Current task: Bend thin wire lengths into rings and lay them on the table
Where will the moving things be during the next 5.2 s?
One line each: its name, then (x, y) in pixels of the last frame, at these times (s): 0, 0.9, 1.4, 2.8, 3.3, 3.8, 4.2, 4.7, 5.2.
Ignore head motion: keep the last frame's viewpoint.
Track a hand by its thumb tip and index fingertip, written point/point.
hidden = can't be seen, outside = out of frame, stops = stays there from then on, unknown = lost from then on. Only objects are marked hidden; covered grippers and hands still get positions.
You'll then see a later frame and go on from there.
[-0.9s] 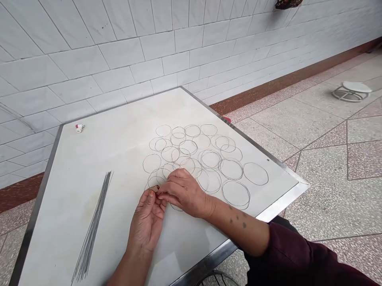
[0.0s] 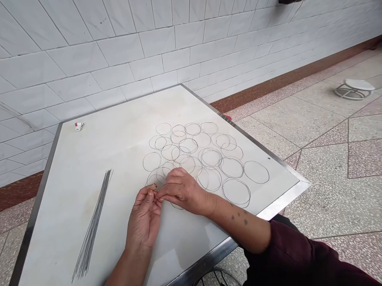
thin wire ring: (169, 193) (170, 193) (170, 193) (178, 196) (179, 200) (180, 200) (177, 201) stops
left hand: (154, 189)/(150, 188) (155, 189)/(151, 191) (152, 191)/(149, 192) (165, 194)/(167, 190) (168, 194)/(169, 192) (168, 196)/(170, 198) (165, 195)/(167, 201) (164, 197)/(165, 205) (165, 197)/(164, 207)
right hand: (159, 198)/(159, 197) (162, 193)/(162, 196) (161, 194)/(162, 194) (168, 189)/(165, 190) (168, 192)/(166, 193) (167, 193)/(168, 194) stops

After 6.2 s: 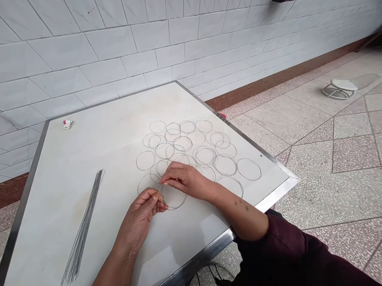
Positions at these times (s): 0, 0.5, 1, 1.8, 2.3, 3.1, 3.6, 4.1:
thin wire ring: (171, 195) (171, 194) (172, 192) (173, 192) (168, 198) (167, 201) (169, 204) (174, 204)
left hand: (158, 192)/(161, 201) (158, 192)/(161, 198) (153, 190)/(159, 194) (165, 197)/(158, 187) (156, 194)/(157, 190) (156, 196)/(159, 192) (157, 195)/(160, 191) (158, 193)/(161, 189)
right hand: (164, 184)/(161, 184) (166, 183)/(163, 185) (169, 181)/(166, 184) (174, 182)/(170, 183) (173, 186)/(164, 184) (165, 190)/(159, 191) (165, 191)/(163, 193) (168, 192)/(163, 194)

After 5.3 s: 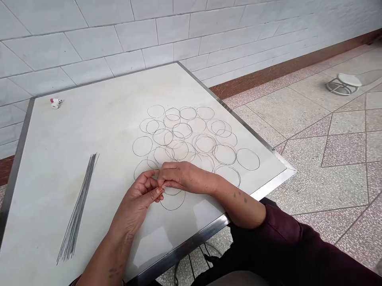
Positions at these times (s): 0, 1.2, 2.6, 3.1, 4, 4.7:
thin wire ring: (172, 195) (169, 192) (157, 178) (151, 177) stops
left hand: (163, 186)/(162, 173) (158, 185)/(155, 170) (145, 179)/(137, 166) (141, 177)/(132, 169) (140, 178)/(130, 172) (140, 177)/(130, 173)
right hand: (161, 187)/(162, 189) (164, 183)/(162, 181) (150, 188)/(148, 185) (154, 184)/(145, 185) (154, 190)/(141, 189) (155, 192)/(140, 193)

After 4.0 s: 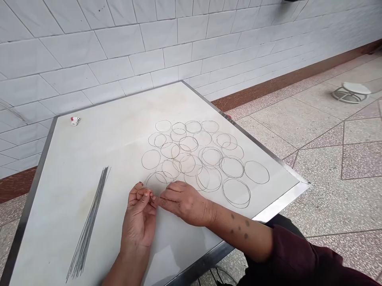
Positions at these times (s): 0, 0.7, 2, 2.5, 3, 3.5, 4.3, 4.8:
thin wire ring: (159, 189) (159, 190) (165, 190) (166, 192) (163, 188) (165, 190) (177, 206) (176, 205)
left hand: (151, 191)/(141, 184) (151, 190)/(141, 186) (158, 192)/(149, 188) (156, 191)/(147, 188) (154, 191)/(146, 188) (158, 192)/(150, 191) (167, 196)/(161, 184) (166, 195)/(161, 183)
right hand: (164, 203)/(151, 202) (165, 206)/(151, 206) (173, 179)/(174, 177) (173, 177)/(173, 181) (165, 205)/(163, 172) (159, 213)/(160, 176) (167, 196)/(168, 196) (172, 195)/(170, 196)

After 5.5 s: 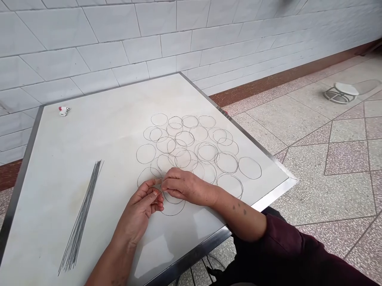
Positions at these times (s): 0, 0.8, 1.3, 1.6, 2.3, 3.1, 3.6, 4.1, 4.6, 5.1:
thin wire ring: (172, 200) (171, 197) (173, 195) (173, 195) (175, 192) stops
left hand: (158, 188)/(161, 184) (161, 190)/(157, 178) (151, 184)/(151, 178) (150, 183)/(151, 178) (151, 184)/(152, 179) (171, 196)/(168, 181) (149, 248)/(144, 231) (150, 261)/(149, 242) (148, 264)/(149, 243) (149, 266)/(151, 247)
right hand: (165, 191)/(164, 193) (169, 184)/(166, 187) (170, 181)/(168, 183) (171, 181)/(169, 183) (174, 179)/(171, 182) (190, 154)/(187, 150) (191, 219)/(186, 218) (186, 212)/(179, 206) (181, 196)/(178, 197) (184, 198)/(179, 197)

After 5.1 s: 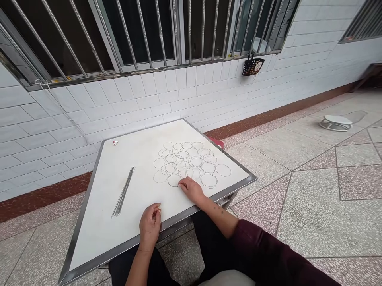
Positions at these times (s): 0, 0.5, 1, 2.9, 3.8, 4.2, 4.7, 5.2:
left hand: (160, 210)/(161, 206) (118, 203)/(117, 197) (115, 202)/(113, 195) unknown
right hand: (182, 185)/(180, 185) (184, 191)/(182, 193) (184, 191)/(182, 192) (183, 193)/(181, 193) (162, 187)/(164, 189) (159, 186)/(161, 189) (169, 181)/(171, 187) (169, 181)/(169, 187)

